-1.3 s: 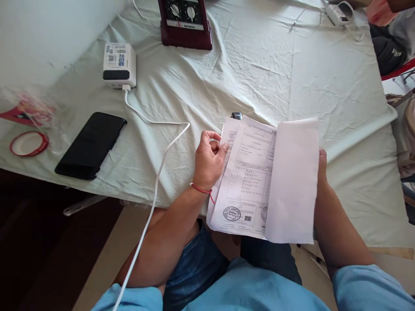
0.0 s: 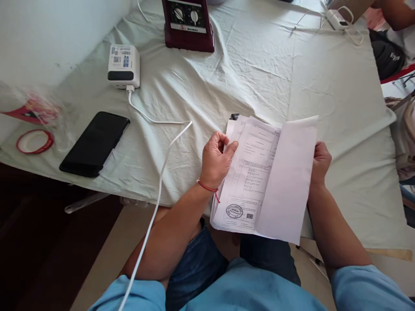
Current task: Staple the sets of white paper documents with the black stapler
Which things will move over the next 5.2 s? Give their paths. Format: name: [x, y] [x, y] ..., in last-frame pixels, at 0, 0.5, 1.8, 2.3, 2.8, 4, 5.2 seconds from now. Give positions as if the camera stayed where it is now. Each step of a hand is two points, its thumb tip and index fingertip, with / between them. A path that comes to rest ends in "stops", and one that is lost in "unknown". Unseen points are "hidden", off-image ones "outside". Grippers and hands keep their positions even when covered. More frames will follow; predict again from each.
stack of white paper documents: [265, 177] [265, 180] [264, 186] [268, 188] [264, 192] [267, 190] [265, 193]
left hand: [236, 143]/[227, 146] [238, 142]/[227, 136] [252, 146]/[243, 160] [253, 149]/[250, 161] [250, 145]/[246, 159] [251, 158]/[259, 156] [264, 155]/[258, 162]
right hand: [296, 145]/[305, 150] [295, 146]/[305, 139] [289, 151]/[290, 151] [278, 160]/[272, 148] [265, 164]/[251, 151] [272, 158]/[269, 143] [261, 135]/[259, 137]

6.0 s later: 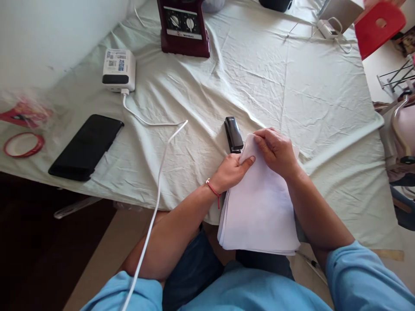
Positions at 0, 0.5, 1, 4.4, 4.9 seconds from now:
stack of white paper documents: [259, 195] [262, 166] [269, 148] [262, 172] [264, 179]
left hand: [258, 156]/[248, 171] [239, 130]/[242, 139] [242, 140]/[244, 147] [224, 147]/[227, 149] [238, 174]/[230, 182]
right hand: [256, 137]/[251, 140] [285, 154]/[281, 153] [288, 146]/[289, 145] [302, 169]/[294, 171] [302, 162]/[305, 152]

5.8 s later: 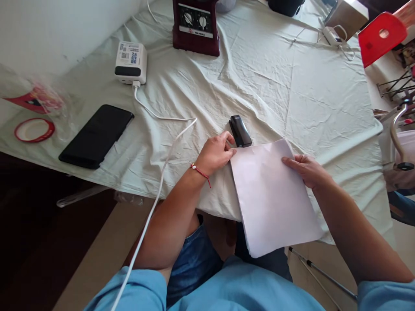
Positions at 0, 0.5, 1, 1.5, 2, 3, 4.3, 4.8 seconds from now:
stack of white paper documents: [274, 195] [284, 196] [283, 191] [282, 190] [300, 195] [257, 157] [256, 159] [266, 161]
left hand: [233, 152]/[233, 146] [231, 147]/[234, 140] [236, 147]/[253, 145] [230, 151]/[252, 146] [230, 132]/[235, 129] unknown
right hand: [277, 161]/[282, 166] [282, 157]/[289, 162] [286, 155]/[288, 162] [287, 152]/[287, 160] [308, 157]/[309, 162] [280, 145]/[283, 142] [285, 141]/[282, 147] unknown

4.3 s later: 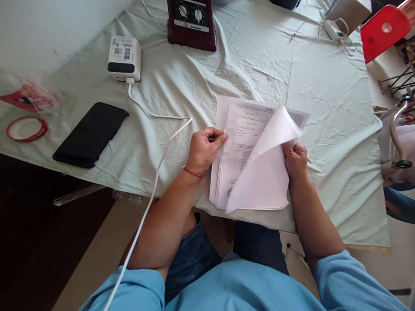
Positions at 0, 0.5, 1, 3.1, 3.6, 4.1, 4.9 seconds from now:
stack of white paper documents: [253, 157] [262, 159] [256, 162] [257, 161] [259, 161] [247, 169] [244, 164]
left hand: [229, 136]/[225, 138] [227, 128]/[219, 137] [227, 133]/[224, 135] [235, 138]/[229, 141] [233, 143]/[239, 144] [241, 132]/[240, 147] [237, 143]/[230, 148]

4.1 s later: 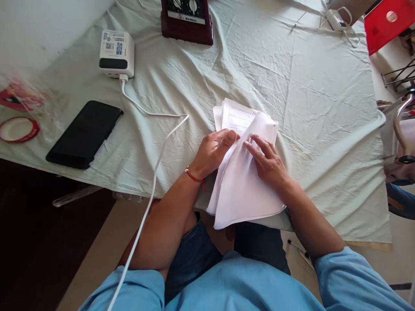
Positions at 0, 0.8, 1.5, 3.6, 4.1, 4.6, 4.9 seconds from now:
stack of white paper documents: [246, 168] [244, 163] [240, 157] [249, 164] [249, 162] [250, 175] [251, 177]
left hand: [240, 129]/[239, 145] [236, 140]/[229, 146] [235, 135]/[224, 129] [231, 134]/[221, 133] [228, 136]/[222, 131] [250, 142]/[243, 141] [248, 135]/[234, 152]
right hand: [258, 156]/[243, 143] [259, 154]/[248, 138] [278, 136]/[285, 131] unknown

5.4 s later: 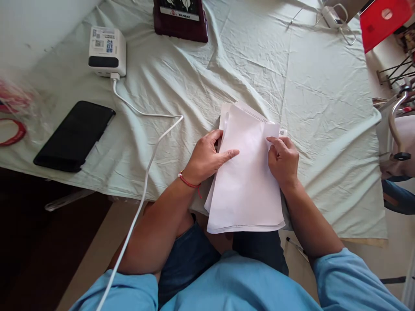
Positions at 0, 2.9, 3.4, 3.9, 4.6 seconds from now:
stack of white paper documents: [246, 171] [246, 162] stops
left hand: [244, 151]/[234, 141] [243, 145]/[235, 142] [241, 142]/[233, 141] [240, 143]/[232, 138] [244, 145]/[236, 148]
right hand: [275, 148]/[265, 140] [281, 136]/[283, 144] [280, 135]/[282, 140] unknown

